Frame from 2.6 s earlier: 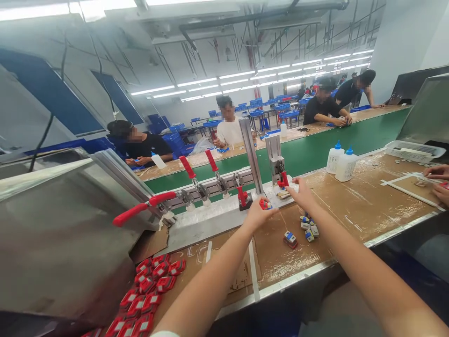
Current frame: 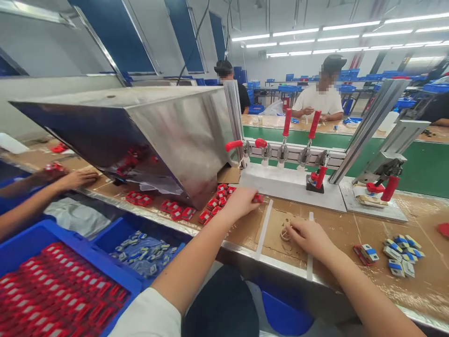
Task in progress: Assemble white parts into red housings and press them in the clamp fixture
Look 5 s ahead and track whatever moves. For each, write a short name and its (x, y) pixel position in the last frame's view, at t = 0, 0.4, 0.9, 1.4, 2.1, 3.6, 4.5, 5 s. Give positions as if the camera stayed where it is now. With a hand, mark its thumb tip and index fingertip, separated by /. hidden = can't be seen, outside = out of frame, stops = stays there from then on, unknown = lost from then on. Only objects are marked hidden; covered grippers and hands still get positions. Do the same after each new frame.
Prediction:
red plastic housing: (257, 198) (294, 211) (294, 212) (292, 211) (293, 210) (293, 212) (295, 204) (294, 200)
thin wooden applicator stick: (286, 232) (302, 220) (303, 209) (304, 212) (304, 211) (306, 210) (287, 229) (287, 229)
left hand: (261, 206)/(260, 201) (300, 220)/(300, 211) (298, 220)/(298, 212) (295, 219)/(299, 211) (296, 219)/(300, 211) (296, 221)/(297, 213) (300, 212)/(297, 204) (299, 207)/(296, 198)
right hand: (289, 227)/(297, 238) (306, 213)/(316, 224) (307, 204)/(313, 216) (309, 207)/(316, 219) (309, 208)/(316, 220) (311, 206)/(319, 217) (397, 226)/(399, 229) (401, 212)/(396, 203)

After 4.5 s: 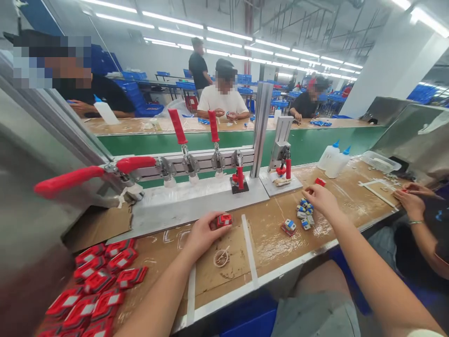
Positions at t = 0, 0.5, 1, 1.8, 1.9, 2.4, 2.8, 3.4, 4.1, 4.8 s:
red plastic housing: (223, 220) (220, 218) (219, 219) (229, 213) (230, 213) (223, 195) (243, 191) (238, 180) stops
white and blue insert: hidden (294, 187) (235, 211) hidden hidden hidden hidden hidden hidden hidden
small red-handled toggle clamp lever: (240, 177) (240, 177) (240, 177) (240, 177) (240, 177) (240, 177) (245, 168) (242, 164) (241, 171) (239, 179)
left hand: (230, 226)/(227, 218) (227, 223)/(223, 212) (225, 230)/(222, 210) (223, 221)/(230, 206) (227, 219)/(233, 204) (229, 203)/(229, 195) (247, 198)/(245, 190) (242, 183)/(239, 179) (241, 182)/(239, 179) (220, 206)/(223, 197)
right hand: (299, 196)/(300, 197) (297, 187)/(293, 181) (237, 216)/(233, 208) (219, 220)/(220, 208) (221, 217)/(223, 206) (242, 179)/(247, 184) (242, 172)/(241, 169) (241, 170)/(237, 170) (240, 182)/(237, 180) (280, 229)/(280, 220)

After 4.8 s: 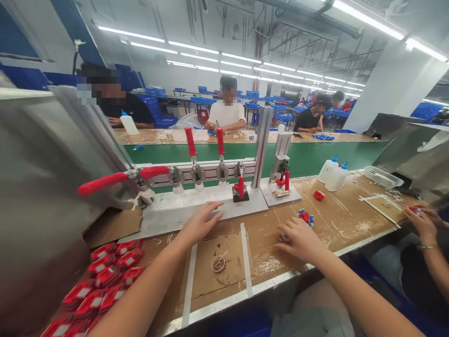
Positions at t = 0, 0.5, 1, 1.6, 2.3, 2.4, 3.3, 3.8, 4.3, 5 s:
red housing with white and blue insert: (284, 239) hidden hidden hidden hidden hidden (317, 195) stops
red assembled housing: (304, 217) (304, 217) (313, 200) hidden hidden hidden hidden hidden hidden hidden
red plastic housing: hidden hidden hidden hidden (152, 305) (182, 262) (217, 235) (215, 235) (216, 235) (213, 233)
thin wooden applicator stick: (220, 258) (220, 258) hidden hidden (219, 257) (219, 251) (222, 227) (222, 226) (222, 227) (221, 256)
left hand: (221, 213)/(225, 205) (284, 267)/(286, 265) (216, 289)/(212, 294) (111, 326)/(95, 326) (159, 303)/(161, 285) (190, 268)/(188, 252) (226, 243)/(220, 224) (224, 240)/(218, 224) (225, 241)/(219, 225) (220, 238)/(216, 224)
right hand: (277, 239)/(277, 230) (318, 197)/(317, 197) (312, 202)/(311, 201) (221, 263)/(236, 264) (213, 256)/(229, 258) (215, 246)/(233, 250) (223, 220)/(232, 233) (225, 219)/(234, 232) (223, 220)/(232, 233) (221, 242)/(235, 247)

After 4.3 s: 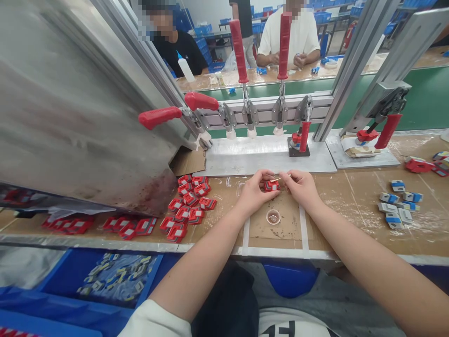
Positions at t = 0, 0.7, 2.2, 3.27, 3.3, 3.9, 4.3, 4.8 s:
red plastic housing: (270, 185) (267, 183) (269, 184) (269, 182) (269, 181) (264, 174) (268, 180) (268, 183)
white and blue insert: hidden hidden hidden hidden hidden hidden (343, 176) (280, 180)
thin wooden applicator stick: (277, 180) (277, 210) (280, 182) (278, 187) (280, 193) (273, 213) stops
left hand: (279, 193)/(273, 176) (274, 189)/(271, 175) (274, 190)/(274, 178) (277, 190)/(271, 176) (276, 189)/(270, 176) (272, 180)/(263, 166) (273, 189)/(264, 171) (273, 197)/(264, 173)
right hand: (280, 173)/(288, 188) (278, 196)/(294, 205) (284, 176)/(295, 189) (282, 182)/(295, 195) (280, 187)/(294, 200) (387, 178)/(397, 180) (347, 177)/(338, 165) (284, 185)/(277, 175)

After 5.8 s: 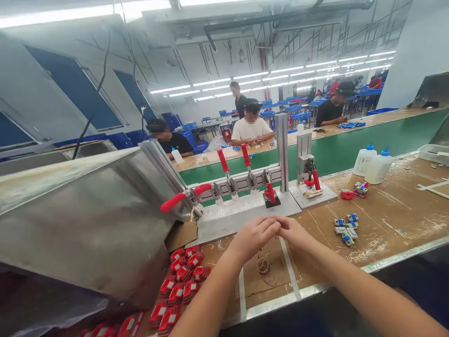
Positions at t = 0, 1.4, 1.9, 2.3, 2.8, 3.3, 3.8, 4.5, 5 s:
red plastic housing: hidden (273, 199) (270, 191) stops
small red-handled toggle clamp lever: (272, 192) (271, 182) (272, 182) (271, 182) (271, 186) (272, 191) stops
left hand: (273, 232)/(282, 229) (281, 202)/(277, 200) (274, 192)/(271, 190) (273, 191)/(270, 191) (273, 191)/(271, 190) (249, 219)/(252, 210) unknown
right hand: (269, 229)/(264, 225) (274, 186)/(277, 185) (273, 180)/(269, 180) (273, 187)/(271, 185) (274, 197)/(271, 197) (281, 198)/(277, 198) (334, 202)/(329, 192) (284, 234)/(294, 239) (265, 258)/(277, 259)

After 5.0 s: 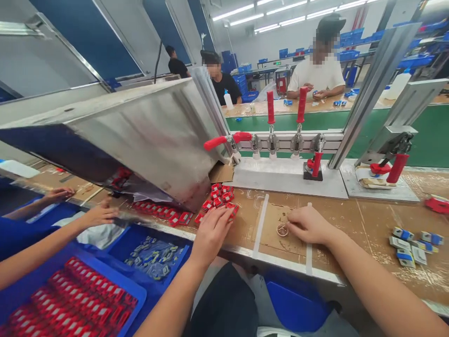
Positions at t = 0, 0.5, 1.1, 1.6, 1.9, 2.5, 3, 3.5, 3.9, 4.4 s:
red plastic housing: (231, 210) (289, 194) (292, 199) stops
thin wooden applicator stick: (284, 227) (283, 223) (298, 194) (298, 194) (300, 192) (284, 225) (291, 209) (298, 195) stops
left hand: (230, 221)/(235, 208) (293, 201)/(298, 189) (296, 206)/(300, 197) stops
right hand: (286, 224)/(297, 231) (285, 223)/(294, 227) (305, 191)/(307, 202) (305, 191)/(307, 201) (306, 191)/(308, 200) (288, 226)/(300, 230) (283, 222)/(292, 229) (306, 191)/(311, 201) (304, 191)/(310, 201) (308, 192)/(314, 202)

